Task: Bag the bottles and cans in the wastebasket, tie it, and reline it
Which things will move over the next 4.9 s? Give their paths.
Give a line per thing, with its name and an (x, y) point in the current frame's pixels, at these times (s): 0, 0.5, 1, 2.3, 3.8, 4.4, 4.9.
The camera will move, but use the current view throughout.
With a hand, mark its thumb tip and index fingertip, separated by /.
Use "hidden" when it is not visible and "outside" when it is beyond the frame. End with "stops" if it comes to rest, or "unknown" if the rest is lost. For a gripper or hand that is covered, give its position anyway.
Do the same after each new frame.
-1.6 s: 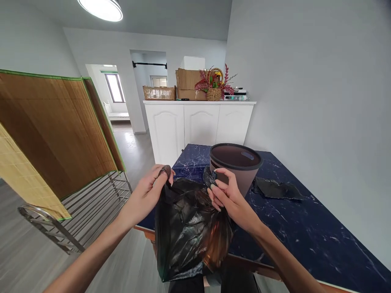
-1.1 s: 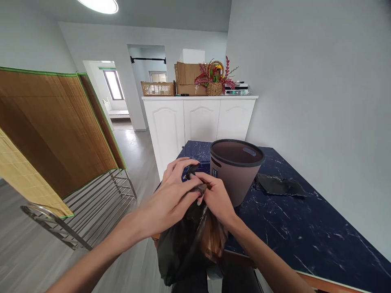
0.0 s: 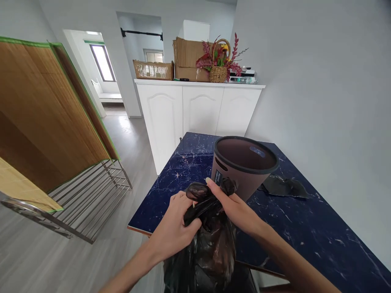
black trash bag filled with bottles and cans: (200, 246) (192, 237) (193, 234) (192, 230) hidden (346, 233) (346, 233)
empty black bin liner: (286, 187) (286, 187) (286, 187) (286, 187) (286, 187) (286, 187) (280, 182)
left hand: (195, 218)/(200, 216) (194, 190)/(190, 206) (195, 196)/(198, 209) (180, 175)/(175, 189) (186, 192)/(184, 199) stops
right hand: (207, 184)/(197, 186) (206, 196)/(200, 197) (210, 184)/(204, 186) (236, 227)/(233, 234) unknown

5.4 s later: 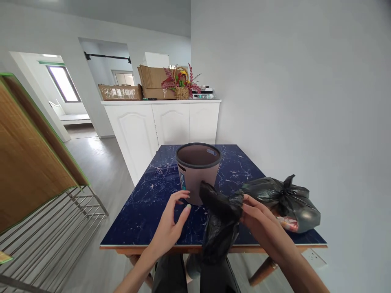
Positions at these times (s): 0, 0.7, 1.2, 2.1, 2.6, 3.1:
empty black bin liner: (220, 218) (204, 208) (191, 235) (182, 226) (165, 273) outside
left hand: (189, 208)/(189, 198) (159, 201)/(168, 198) (151, 208)/(161, 206) (162, 221)/(163, 200) (113, 277)/(150, 216) (143, 259)/(172, 235)
right hand: (240, 202)/(232, 199) (235, 229)/(225, 217) (234, 254)/(229, 252) (218, 224)/(216, 241) (238, 212)/(218, 203) (194, 245)/(186, 237)

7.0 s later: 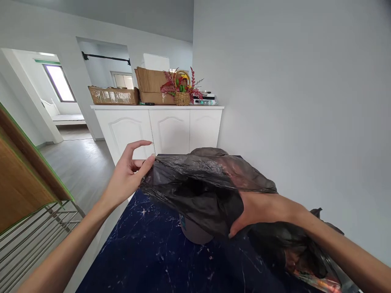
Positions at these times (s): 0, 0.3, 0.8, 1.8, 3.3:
empty black bin liner: (205, 189) (208, 182) (204, 186) (199, 201) hidden
left hand: (159, 157)/(154, 144) (166, 156)/(162, 147) (170, 192)/(168, 187) (158, 249)/(159, 230) (155, 238)/(155, 241)
right hand: (232, 234)/(216, 190) (235, 173)/(226, 162) (227, 178)/(222, 186) (229, 225)/(221, 223) unknown

